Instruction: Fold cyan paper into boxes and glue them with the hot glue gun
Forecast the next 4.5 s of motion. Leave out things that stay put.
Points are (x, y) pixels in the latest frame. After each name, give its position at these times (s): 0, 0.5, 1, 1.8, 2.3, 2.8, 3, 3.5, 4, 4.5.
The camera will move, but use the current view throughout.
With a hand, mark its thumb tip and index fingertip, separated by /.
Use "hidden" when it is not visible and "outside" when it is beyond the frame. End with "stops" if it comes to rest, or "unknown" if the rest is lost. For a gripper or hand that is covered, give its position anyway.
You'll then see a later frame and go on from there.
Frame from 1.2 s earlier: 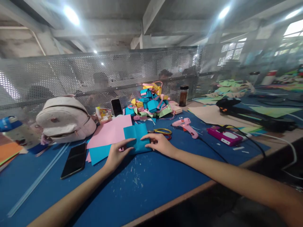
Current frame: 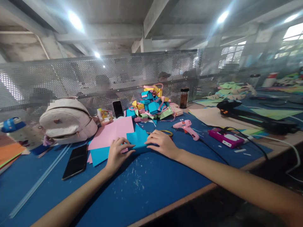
right hand: (147, 147)/(145, 144) (141, 148)/(140, 145) (138, 148)/(140, 146) (144, 145)/(146, 141) (144, 148)/(142, 141) (144, 146)/(143, 141) (144, 146)/(142, 141) stops

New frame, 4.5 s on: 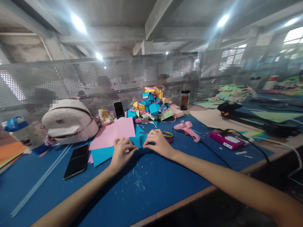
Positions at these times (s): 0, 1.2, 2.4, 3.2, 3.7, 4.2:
left hand: (138, 148)/(138, 150) (139, 147)/(137, 151) (136, 150)/(132, 152) (139, 149)/(138, 151) (136, 148)/(132, 150) (135, 147)/(131, 150)

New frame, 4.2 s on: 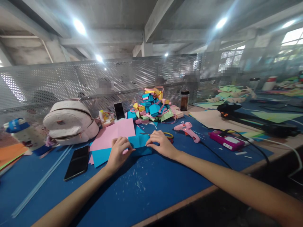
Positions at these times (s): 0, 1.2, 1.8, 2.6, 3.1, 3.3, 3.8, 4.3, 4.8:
folded cyan paper box: (141, 145) (140, 145) (141, 150) (143, 160) (134, 143) (135, 143) (140, 147) (141, 148) (138, 150)
left hand: (135, 148)/(132, 151) (130, 143)/(131, 138) (129, 143)/(135, 142) (146, 173)/(149, 153) (127, 138)/(136, 137) (132, 141)/(135, 138) (143, 157)/(137, 142) (136, 146)/(134, 136) (135, 145)/(135, 143)
right hand: (146, 145)/(147, 146) (149, 139)/(146, 139) (147, 142)/(150, 147) (148, 145)/(148, 147) (148, 144)/(145, 146) (147, 145)/(145, 145) (147, 144)/(147, 140) (147, 146)/(146, 141) (146, 147)/(147, 142)

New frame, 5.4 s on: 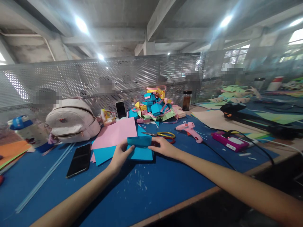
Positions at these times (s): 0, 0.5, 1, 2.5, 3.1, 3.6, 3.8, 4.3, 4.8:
folded cyan paper box: (141, 149) (142, 150) (143, 143) (141, 150) (143, 147) (144, 147) (143, 147) (139, 145) (138, 145)
left hand: (136, 144)/(136, 139) (137, 146)/(138, 144) (132, 140)/(132, 137) (133, 142)/(134, 136) (135, 143)/(137, 138) (148, 165)/(134, 132) (145, 163)/(133, 133) (141, 158)/(130, 133) (142, 153)/(129, 132)
right hand: (147, 147)/(144, 144) (147, 146)/(149, 148) (150, 140)/(152, 142) (150, 165)/(143, 139) (149, 160)/(143, 135) (148, 158)/(142, 136) (148, 160)/(143, 136) (148, 160)/(143, 141) (148, 159)/(143, 140)

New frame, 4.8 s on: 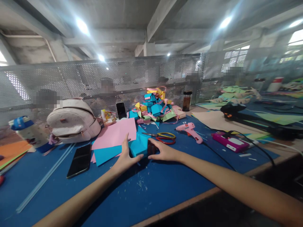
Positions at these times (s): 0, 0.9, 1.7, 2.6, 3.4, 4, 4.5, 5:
folded cyan paper box: (138, 146) (145, 153) (142, 146) (142, 146) (140, 143) stops
left hand: (143, 153)/(129, 132) (142, 160)/(141, 139) (136, 147)/(137, 144) unknown
right hand: (148, 159)/(143, 140) (152, 144)/(148, 144) (149, 143)/(149, 141) (149, 140)/(155, 145) (144, 138)/(145, 139) (145, 148)/(142, 140) (145, 145)/(142, 139) (146, 143)/(142, 137)

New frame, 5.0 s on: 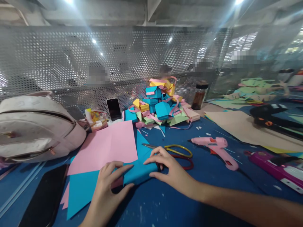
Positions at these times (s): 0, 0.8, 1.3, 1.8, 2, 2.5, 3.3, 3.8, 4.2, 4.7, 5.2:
folded cyan paper box: (140, 172) (137, 164) (136, 170) (134, 173) (135, 181) (139, 201) (153, 222) (154, 219) (153, 216) (151, 213) (152, 216)
left hand: (130, 179)/(133, 165) (127, 170)/(132, 156) (127, 185)/(132, 159) (131, 201)/(131, 156) (136, 222)/(132, 158) outside/(137, 171) (139, 203)/(135, 201) (137, 204)/(137, 198) (137, 207)/(145, 210) (140, 205)/(141, 207) (135, 211)/(149, 208)
right hand: (151, 175)/(145, 165) (150, 165)/(142, 154) (152, 167)/(141, 155) (152, 169)/(141, 162) (152, 174)/(141, 165) outside/(135, 157) (154, 214)/(143, 192) (153, 212)/(151, 193) (152, 209)/(152, 201) (152, 205)/(155, 198) (159, 202)/(152, 205)

